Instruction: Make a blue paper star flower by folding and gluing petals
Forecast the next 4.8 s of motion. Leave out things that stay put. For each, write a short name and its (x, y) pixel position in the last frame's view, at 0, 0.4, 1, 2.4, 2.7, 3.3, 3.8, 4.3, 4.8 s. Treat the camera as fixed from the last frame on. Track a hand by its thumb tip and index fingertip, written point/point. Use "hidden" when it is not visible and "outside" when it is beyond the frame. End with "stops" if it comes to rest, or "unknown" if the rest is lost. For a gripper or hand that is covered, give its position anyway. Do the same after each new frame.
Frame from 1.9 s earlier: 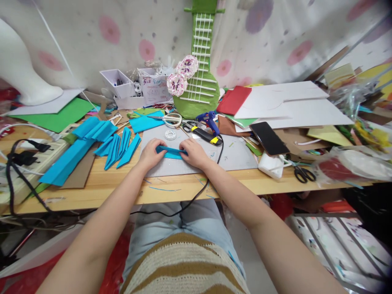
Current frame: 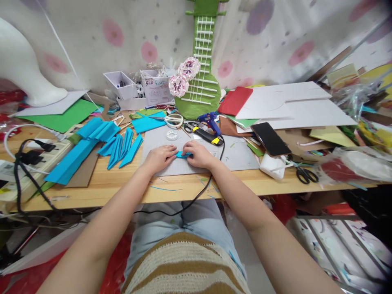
folded blue paper petal: (179, 154) (178, 154) (176, 144) (182, 150) (184, 150) (185, 147) (191, 140) stops
left hand: (176, 157)/(179, 152) (175, 158)/(178, 151) (176, 142)/(179, 144) (186, 145)/(186, 147) (186, 147)/(187, 149) (188, 144)/(187, 149) (189, 152)/(189, 154) (183, 159)/(190, 150) (188, 152)/(190, 153)
right hand: (188, 157)/(182, 157) (187, 157)/(183, 155) (191, 135)/(193, 128) (187, 133)/(183, 140) (193, 130)/(187, 133) (183, 138)/(181, 144) (191, 132)/(189, 138) stops

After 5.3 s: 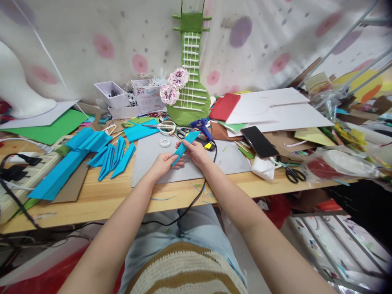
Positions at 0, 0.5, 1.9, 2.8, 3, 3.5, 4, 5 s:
folded blue paper petal: (184, 146) (182, 151) (185, 147) (170, 150) (169, 153) (165, 152) (163, 153) (162, 149)
folded blue paper petal: (124, 161) (124, 161) hidden (164, 152) (165, 153) hidden hidden hidden
left hand: (183, 155)/(182, 158) (181, 156)/(180, 161) (132, 151)/(128, 144) (162, 136)/(165, 138) (158, 141)/(161, 142) (163, 143)/(165, 141) (161, 142)/(166, 140) (158, 141)/(161, 139)
right hand: (182, 140)/(181, 143) (186, 136)/(185, 140) (182, 147)/(182, 144) (170, 148)/(173, 142) (169, 149)/(171, 143) (167, 149)/(169, 148) (165, 151)/(168, 151) (163, 148)/(165, 159)

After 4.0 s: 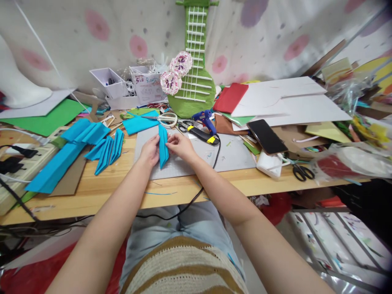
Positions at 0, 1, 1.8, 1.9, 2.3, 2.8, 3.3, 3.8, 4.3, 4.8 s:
folded blue paper petal: (164, 146) (162, 143) (164, 145) (166, 144) (171, 138) (173, 138) (175, 135) (173, 136) (167, 139) (163, 140)
folded blue paper petal: (117, 145) (117, 145) (117, 145) (117, 145) (114, 149) (131, 145) (148, 139) (166, 148) (158, 145) hidden
left hand: (161, 135)/(166, 133) (158, 134)/(161, 131) (164, 134)/(167, 134) (162, 131)/(166, 133) (123, 137)/(112, 131) unknown
right hand: (166, 144)/(168, 144) (163, 141)/(165, 153) (166, 144)/(169, 149) (168, 143)/(169, 147) (173, 137)/(176, 139) (176, 139)/(180, 140) (175, 135)/(177, 136) (173, 136)/(177, 138) (169, 138)/(173, 140) (167, 140)/(171, 138)

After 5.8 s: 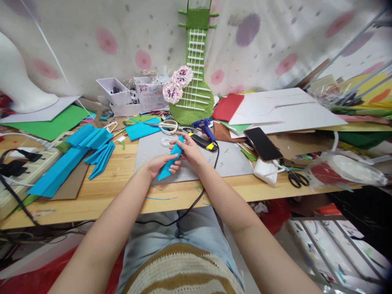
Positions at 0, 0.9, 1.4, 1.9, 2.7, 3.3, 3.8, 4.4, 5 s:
folded blue paper petal: (172, 158) (172, 160) (168, 153) (170, 153) (178, 146) (178, 148) (172, 151) (172, 154) (168, 151)
folded blue paper petal: (102, 161) (102, 161) (102, 161) (102, 161) (102, 161) (109, 151) (161, 148) (163, 155) (162, 153)
left hand: (180, 156)/(180, 159) (180, 157)/(182, 161) (172, 148)/(179, 149) (175, 152)/(177, 154) (175, 154)/(174, 154) (109, 147)/(101, 153) (162, 141)/(160, 140) (166, 145)/(166, 144) (167, 145)/(166, 144)
right hand: (175, 140)/(176, 134) (177, 137)/(174, 135) (171, 144)/(169, 142) (171, 147)/(173, 142) (178, 138)/(176, 144) (177, 141)/(178, 145) (171, 144)/(168, 148) (170, 147)/(168, 150) (167, 145)/(164, 146)

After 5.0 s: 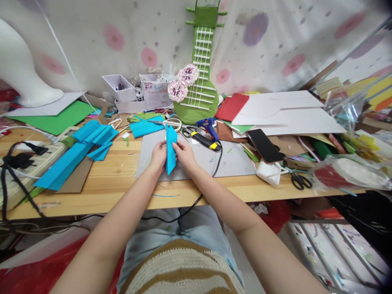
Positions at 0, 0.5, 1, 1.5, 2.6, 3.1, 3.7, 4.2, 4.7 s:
folded blue paper petal: (171, 149) (173, 148) (171, 148) (165, 150) (186, 147) (182, 142) (185, 144) (187, 143) (187, 141)
left hand: (171, 143)/(170, 142) (161, 137)/(167, 145) (168, 140)/(173, 143) (169, 141)/(173, 140) (187, 159)/(190, 165) (187, 155)/(183, 163) (182, 155)/(180, 159) (178, 155)/(182, 158) (179, 151)/(177, 155)
right hand: (171, 143)/(168, 144) (175, 142)/(172, 139) (173, 143)/(170, 142) (180, 136)/(180, 130) (182, 124)/(184, 133) (174, 133)/(177, 139) (181, 131)/(182, 141) (187, 127)/(186, 137) (184, 128)/(184, 135)

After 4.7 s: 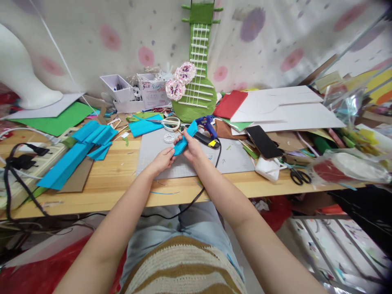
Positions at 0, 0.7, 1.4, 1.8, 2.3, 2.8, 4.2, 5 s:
folded blue paper petal: (186, 139) (170, 141) (172, 140) (174, 136) (173, 132) (177, 131) (163, 133) (163, 136)
left hand: (178, 149)/(176, 153) (178, 148)/(175, 150) (179, 151)/(178, 152) (179, 150)/(177, 151) (176, 147)/(175, 150) (174, 147)/(174, 151) (172, 143)/(170, 148) (173, 144)/(169, 150)
right hand: (183, 126)/(183, 133) (169, 142)/(175, 151) (170, 142)/(176, 150) (170, 143)/(174, 150) (169, 144)/(174, 150) (170, 143)/(173, 147) (165, 152)/(171, 150) (168, 148)/(171, 152)

